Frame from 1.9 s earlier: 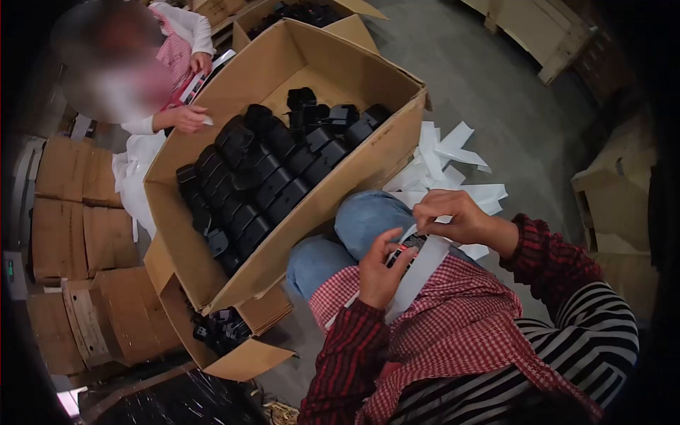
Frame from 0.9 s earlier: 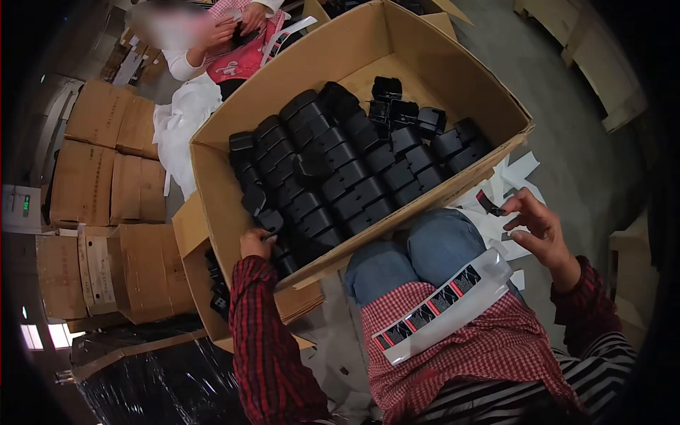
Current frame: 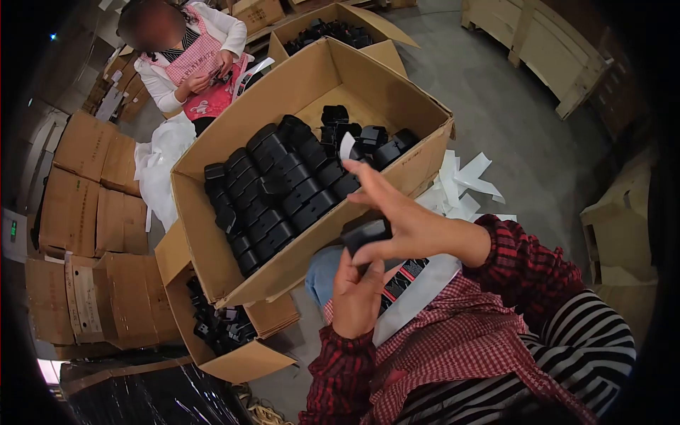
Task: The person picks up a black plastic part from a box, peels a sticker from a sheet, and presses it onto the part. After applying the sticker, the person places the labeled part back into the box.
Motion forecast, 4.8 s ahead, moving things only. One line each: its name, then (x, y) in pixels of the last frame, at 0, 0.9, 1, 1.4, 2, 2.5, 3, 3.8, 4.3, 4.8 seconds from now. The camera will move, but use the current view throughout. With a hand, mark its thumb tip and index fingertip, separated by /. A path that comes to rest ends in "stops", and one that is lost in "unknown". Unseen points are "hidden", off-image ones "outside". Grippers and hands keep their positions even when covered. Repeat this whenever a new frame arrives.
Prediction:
black plastic part: (367, 238) (355, 257) (356, 256) (363, 259) (364, 257) (363, 258) (364, 257) (357, 252) (360, 251) (216, 319)
black and red sticker: (347, 147) (370, 228) (378, 215) (356, 256) (355, 258) (354, 258) (354, 259) (346, 256) (349, 246) (295, 282)
left hand: (376, 259)/(369, 231) (355, 265)/(348, 246) (357, 264)/(350, 245) (367, 273)/(360, 248) (370, 272)/(366, 250) (371, 271)/(365, 250) (373, 271)/(366, 249) (347, 255)/(353, 243) (340, 249)/(351, 232) (196, 327)/(202, 314)
right hand: (364, 235)/(360, 156) (383, 225)/(376, 210) (392, 212)/(386, 197) (371, 247)/(367, 237) (377, 248)/(374, 238) (376, 248)/(373, 238) (377, 248)/(375, 239) (373, 250)/(362, 220) (361, 235)/(357, 209) (429, 227)/(422, 216)

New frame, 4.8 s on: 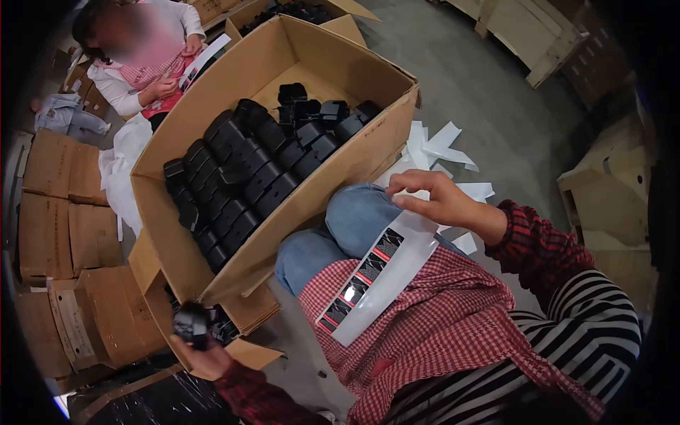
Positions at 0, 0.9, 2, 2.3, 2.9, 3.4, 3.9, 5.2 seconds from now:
white sticker backing sheet: (380, 276) (395, 266) (380, 281) stops
black plastic part: (192, 324) (211, 328) stops
black plastic part: (189, 216) (189, 216) (188, 212) (195, 196) (289, 204) (302, 235) (309, 244) (315, 245)
black and red sticker: (265, 275) (207, 327) stops
black and red sticker: (389, 243) (392, 237) (373, 153) (355, 96) (343, 11) (332, 40) (301, 260) (306, 250)
left hand: (172, 337)/(176, 321) (389, 250)/(379, 232) (192, 218)/(171, 207) (197, 200)/(190, 194) (306, 218)/(280, 196) (317, 246)/(297, 220) (323, 258)/(307, 238) (333, 255)/(318, 233)
right hand: (400, 202)/(391, 191) (405, 234)/(395, 215) (413, 172)/(395, 131) (388, 155)/(382, 94) (315, 92)/(351, 24) (341, 112)/(364, 37) (322, 247)/(305, 228) (323, 234)/(319, 224)

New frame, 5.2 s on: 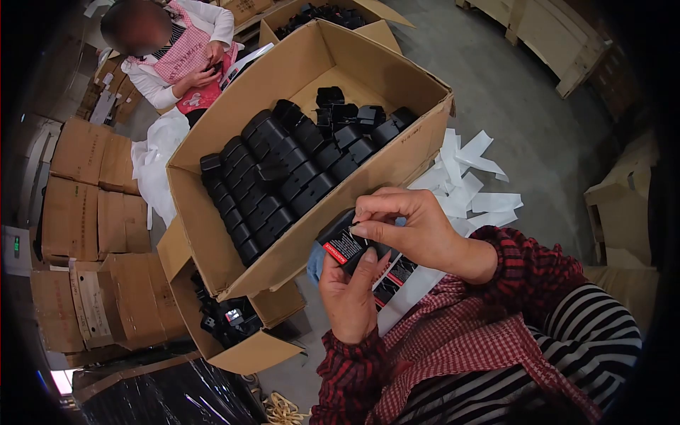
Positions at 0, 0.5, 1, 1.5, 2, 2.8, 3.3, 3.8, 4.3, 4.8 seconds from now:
white sticker backing sheet: (409, 289) (409, 289) (409, 289) (409, 289) (409, 289) (409, 289) (409, 289) (393, 296) (413, 284) (421, 275)
black plastic part: (352, 242) (353, 243) (355, 243) (357, 244) (357, 246) (349, 241) (243, 316) (239, 317) stops
black and red sticker: (344, 245) (346, 245) (348, 246) (347, 243) (347, 243) (342, 241) (238, 319) (235, 318) stops
black and red sticker: (401, 272) (401, 272) (401, 272) (401, 272) (401, 272) (401, 272) (401, 272) (401, 272) (403, 259) (427, 217)
right hand: (361, 232)/(358, 222) (363, 232)/(359, 221) (365, 232)/(363, 219) (366, 233)/(363, 217) (367, 233)/(363, 216) (372, 209)/(370, 165) (402, 214)/(393, 201) (419, 269)/(405, 246) (419, 253)/(407, 232) (441, 217)/(435, 206)

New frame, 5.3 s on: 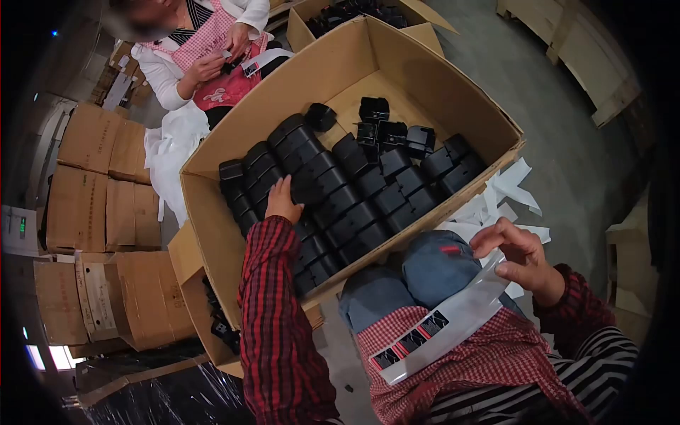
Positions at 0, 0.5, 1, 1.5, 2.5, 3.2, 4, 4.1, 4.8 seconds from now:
black plastic part: (304, 189) (330, 189) (428, 300) (446, 315) (414, 322) (425, 317) (430, 318) stops
black and red sticker: (459, 250) (428, 126) (425, 216) (444, 219) (447, 356) (431, 352) (438, 337) (438, 333) (434, 333)
left hand: (299, 205)/(288, 176) (346, 223)/(343, 210) (445, 326)/(429, 298) (458, 328)/(452, 315) (426, 337)/(413, 314) (434, 337)/(422, 316) (436, 332)/(428, 312) (438, 333)/(428, 313) (442, 335)/(432, 311)
right hand: (497, 274)/(494, 215) (440, 256)/(453, 140) (431, 324)/(453, 190) (409, 329)/(427, 226) (484, 360)/(504, 281) (449, 328)/(444, 320) (455, 319)/(452, 310) (454, 315)/(450, 308) (449, 317)/(446, 308)

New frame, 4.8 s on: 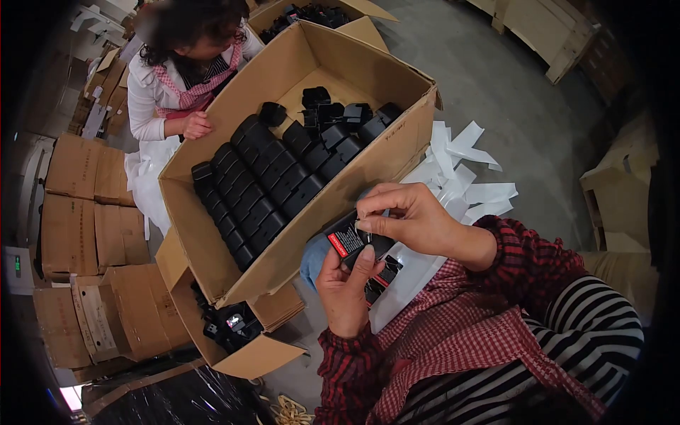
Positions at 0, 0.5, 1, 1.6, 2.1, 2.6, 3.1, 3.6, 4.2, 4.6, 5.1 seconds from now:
white sticker backing sheet: (404, 283) (404, 283) (404, 283) (404, 283) (404, 283) (404, 283) (377, 279) (391, 287) (401, 281) (400, 287) (402, 279)
black plastic part: (358, 239) (359, 238) (360, 238) (356, 243) (355, 236) (329, 250) (216, 325) hidden hidden hidden hidden
black and red sticker: (347, 239) (349, 237) (350, 239) (349, 242) (343, 235) (319, 247) hidden hidden hidden hidden hidden
left hand: (366, 250)/(356, 231) (367, 250)/(356, 232) (368, 251)/(360, 233) (340, 242)/(352, 229) (324, 242)/(340, 230) (288, 263)/(304, 246) (197, 329)/(203, 325) (348, 284)/(328, 262) (383, 270)/(382, 261) (382, 270)/(377, 257) (384, 266)/(381, 252)
right hand: (365, 228)/(360, 220) (367, 228)/(360, 218) (368, 228)/(361, 219) (366, 227)/(357, 207) (403, 162)/(394, 159) (355, 194)/(346, 182) (414, 246)/(400, 227) (406, 256)/(391, 245) (409, 258)/(393, 235) (408, 261)/(393, 238) (403, 253)/(390, 227)

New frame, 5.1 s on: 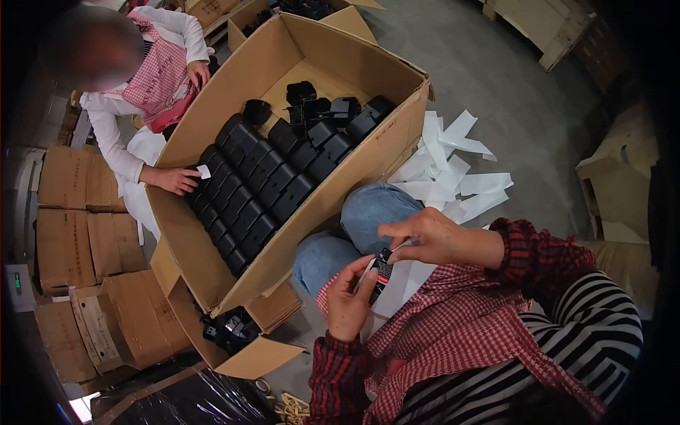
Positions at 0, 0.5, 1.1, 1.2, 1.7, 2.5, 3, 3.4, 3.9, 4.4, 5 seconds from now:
white sticker backing sheet: (395, 284) (397, 285) (392, 277) (384, 277) (384, 269) (400, 271) stops
black plastic part: (320, 133) (320, 133) (320, 133) (320, 133) (325, 130) (344, 175) (358, 243) (344, 254) (337, 253) (339, 253) (341, 249)
black and red sticker: (382, 265) (386, 274) (391, 229) (387, 226) (367, 209) (395, 62) (323, 157) (303, 120) (344, 221) (335, 249) (333, 253)
left hand: (376, 273)/(373, 258) (376, 276)/(373, 259) (342, 257)/(330, 231) (305, 203)/(300, 182) (334, 140)/(319, 123) (315, 159)/(323, 128) (363, 265)/(347, 226) (367, 271)/(352, 245) (355, 265)/(338, 245) (357, 264)/(342, 245) (360, 261)/(346, 240)
right hand: (396, 260)/(381, 234) (395, 261)/(380, 248) (416, 233)/(391, 202) (410, 237)/(378, 196) (400, 205)/(374, 162) (434, 166)/(429, 69) (356, 246)/(349, 131) (346, 177)/(334, 104) (367, 210)/(353, 190) (350, 242)/(342, 227) (350, 241)/(341, 225)

